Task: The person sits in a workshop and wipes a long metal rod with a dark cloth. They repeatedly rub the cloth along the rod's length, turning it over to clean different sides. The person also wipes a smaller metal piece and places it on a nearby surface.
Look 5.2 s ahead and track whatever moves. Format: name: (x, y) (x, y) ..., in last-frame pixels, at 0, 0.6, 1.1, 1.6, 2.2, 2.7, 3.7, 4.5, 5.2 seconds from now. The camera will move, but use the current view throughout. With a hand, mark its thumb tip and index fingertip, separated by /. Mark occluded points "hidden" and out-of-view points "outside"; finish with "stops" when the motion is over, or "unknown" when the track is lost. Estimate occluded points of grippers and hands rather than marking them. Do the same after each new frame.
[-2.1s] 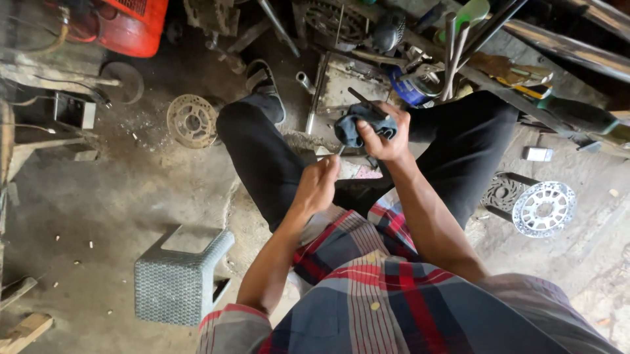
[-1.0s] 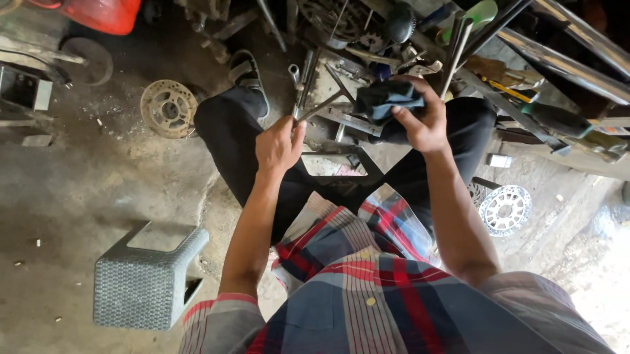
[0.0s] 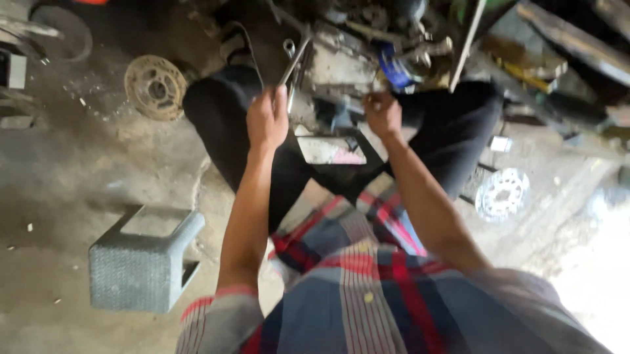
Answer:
metal T-handle socket wrench: (292, 67) (224, 126) (160, 182) (152, 177) (112, 108) (301, 52) (421, 109) (359, 104) (356, 113)
dark blue-grey cloth: (340, 111) (340, 111) (340, 111) (340, 111) (332, 97) (374, 127) (388, 151) (400, 124) (405, 122)
left hand: (284, 86)/(282, 92) (194, 110)/(223, 105) (184, 185)/(213, 174) (184, 178)/(209, 164) (143, 119)/(179, 105) (349, 108)/(331, 115) (424, 139)/(402, 142) (347, 126)/(323, 124) (347, 132)/(337, 140)
right hand: (366, 99)/(370, 97) (348, 144)/(350, 142) (354, 153)/(356, 143) (358, 141)/(367, 139) (356, 110)/(362, 105) (397, 122)/(399, 111) (373, 172)/(364, 139) (414, 84)/(390, 101) (410, 128)/(405, 122)

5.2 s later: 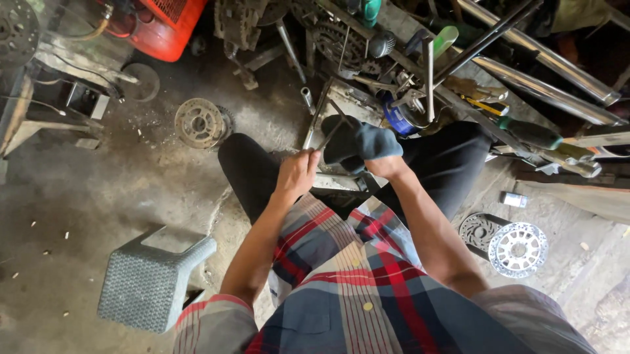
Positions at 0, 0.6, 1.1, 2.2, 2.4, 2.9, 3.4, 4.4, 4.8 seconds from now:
metal T-handle socket wrench: (327, 140) (330, 150) (335, 159) (332, 153) (331, 146) (334, 141) (300, 131) (325, 142) (327, 147)
dark blue-grey cloth: (358, 143) (372, 142) (359, 135) (358, 166) (354, 168) (370, 136) (362, 154) (354, 143) (354, 134)
left hand: (318, 152)/(313, 161) (318, 158)/(318, 171) (324, 166)/(319, 186) (323, 161)/(317, 164) (325, 155)/(319, 160) (326, 149)/(321, 157) (299, 142)/(304, 161) (316, 154)/(317, 177) (321, 157)/(320, 180)
right hand: (364, 148)/(359, 143) (361, 143)/(360, 134) (337, 143)/(333, 125) (353, 138)/(347, 149) (357, 133)/(345, 141) (356, 139)/(352, 128) (372, 129)/(358, 137) (349, 146)/(348, 147) (349, 149)/(347, 135)

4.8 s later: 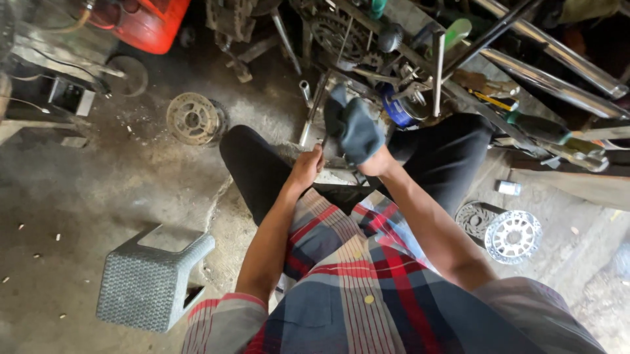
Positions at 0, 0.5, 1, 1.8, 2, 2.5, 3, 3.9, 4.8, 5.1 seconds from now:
metal T-handle socket wrench: (325, 140) (337, 155) (337, 147) (338, 150) (336, 143) (335, 141) (336, 143) (328, 137) (338, 151) (341, 156)
dark blue-grey cloth: (352, 126) (358, 133) (353, 138) (354, 151) (353, 157) (360, 148) (367, 127) (356, 136) (344, 126) (340, 131)
left hand: (319, 149)/(318, 173) (330, 158)/(322, 178) (333, 159)/(332, 165) (327, 153)/(328, 167) (330, 152)/(326, 162) (328, 149)/(325, 159) (331, 149)/(323, 161) (321, 147)/(316, 165) (330, 156)/(322, 175) (333, 159)/(326, 177)
right hand: (348, 141)/(346, 127) (362, 114)/(348, 118) (360, 108)/(349, 117) (355, 127)/(341, 133) (357, 143)/(346, 140) (358, 126)/(350, 132) (367, 143)/(365, 130) (360, 134)/(356, 135) (347, 125)/(340, 117) (353, 119)/(346, 118)

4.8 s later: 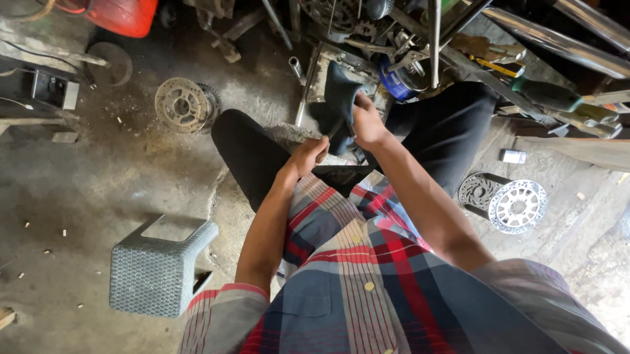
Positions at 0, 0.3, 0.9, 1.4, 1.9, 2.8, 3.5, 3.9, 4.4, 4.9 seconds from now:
metal T-handle socket wrench: (334, 131) (337, 136) (319, 111) (316, 109) (328, 123) (325, 115) (319, 113) (320, 114) (335, 125) (338, 133)
dark blue-grey cloth: (338, 104) (334, 110) (352, 108) (351, 107) (344, 133) (356, 111) (346, 112) (360, 107) (332, 107) (349, 108)
left hand: (325, 136)/(318, 157) (328, 140)/(322, 159) (315, 125)/(319, 135) (309, 124)/(315, 138) (321, 129)/(322, 133) (322, 125)/(322, 125) (312, 125)/(315, 135) (312, 125)/(318, 139) (323, 134)/(326, 147) (328, 138)/(329, 153)
right hand: (341, 103)/(334, 95) (348, 96)/(340, 95) (355, 99)/(348, 88) (351, 103)/(348, 96) (351, 107)/(342, 117) (365, 124)/(367, 119) (352, 118)/(348, 117) (375, 92)/(368, 87) (342, 87)/(335, 84) (354, 95)/(346, 99)

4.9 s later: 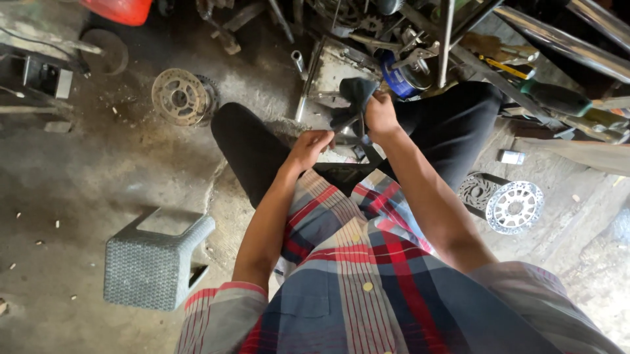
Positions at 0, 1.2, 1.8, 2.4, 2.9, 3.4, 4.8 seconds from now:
metal T-handle socket wrench: (343, 127) (324, 114) (322, 110) (293, 103) (331, 129) (335, 131) (339, 120)
dark blue-grey cloth: (354, 101) (342, 111) (352, 95) (365, 107) (328, 105) (343, 103) (346, 110)
left hand: (332, 132)/(332, 147) (312, 116)/(320, 134) (313, 118)/(322, 138) (288, 113)/(304, 127) (323, 123)/(335, 146) (326, 122)/(335, 148) (322, 135)/(330, 134)
right hand: (360, 88)/(351, 92) (339, 109)/(331, 113) (332, 103)/(337, 92) (371, 98)/(369, 89) (341, 106)/(338, 103) (344, 105)/(336, 97) (347, 115)/(340, 113)

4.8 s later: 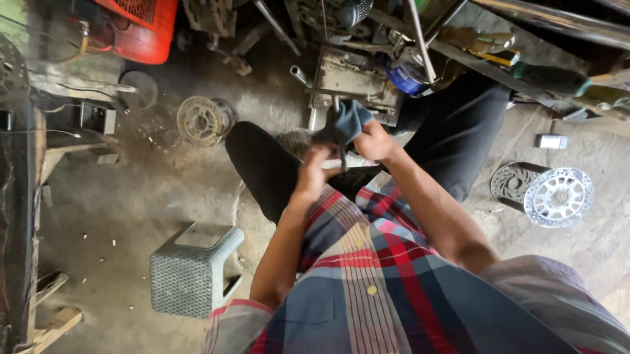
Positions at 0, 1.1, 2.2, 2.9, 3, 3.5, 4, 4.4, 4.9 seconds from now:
metal T-handle socket wrench: (339, 133) (310, 126) (261, 125) (269, 121) (275, 118) (273, 119) (270, 116) (281, 119) (286, 110)
dark blue-grey cloth: (344, 123) (333, 138) (341, 128) (338, 127) (327, 133) (324, 134) (322, 138) (334, 131) (322, 145)
left hand: (325, 149)/(333, 147) (266, 115)/(272, 134) (247, 119)/(253, 119) (262, 115)/(268, 115) (269, 112)/(275, 111) (276, 111)/(275, 111) (262, 110)/(265, 108) (270, 112)/(275, 111) (290, 111)/(291, 102)
right hand: (344, 128)/(338, 127) (336, 147)/(329, 140) (334, 140)/(329, 132) (328, 129)/(325, 124) (323, 136)/(318, 140) (321, 146)/(315, 142) (319, 139)/(315, 137) (330, 132)/(325, 122) (318, 144)/(311, 143)

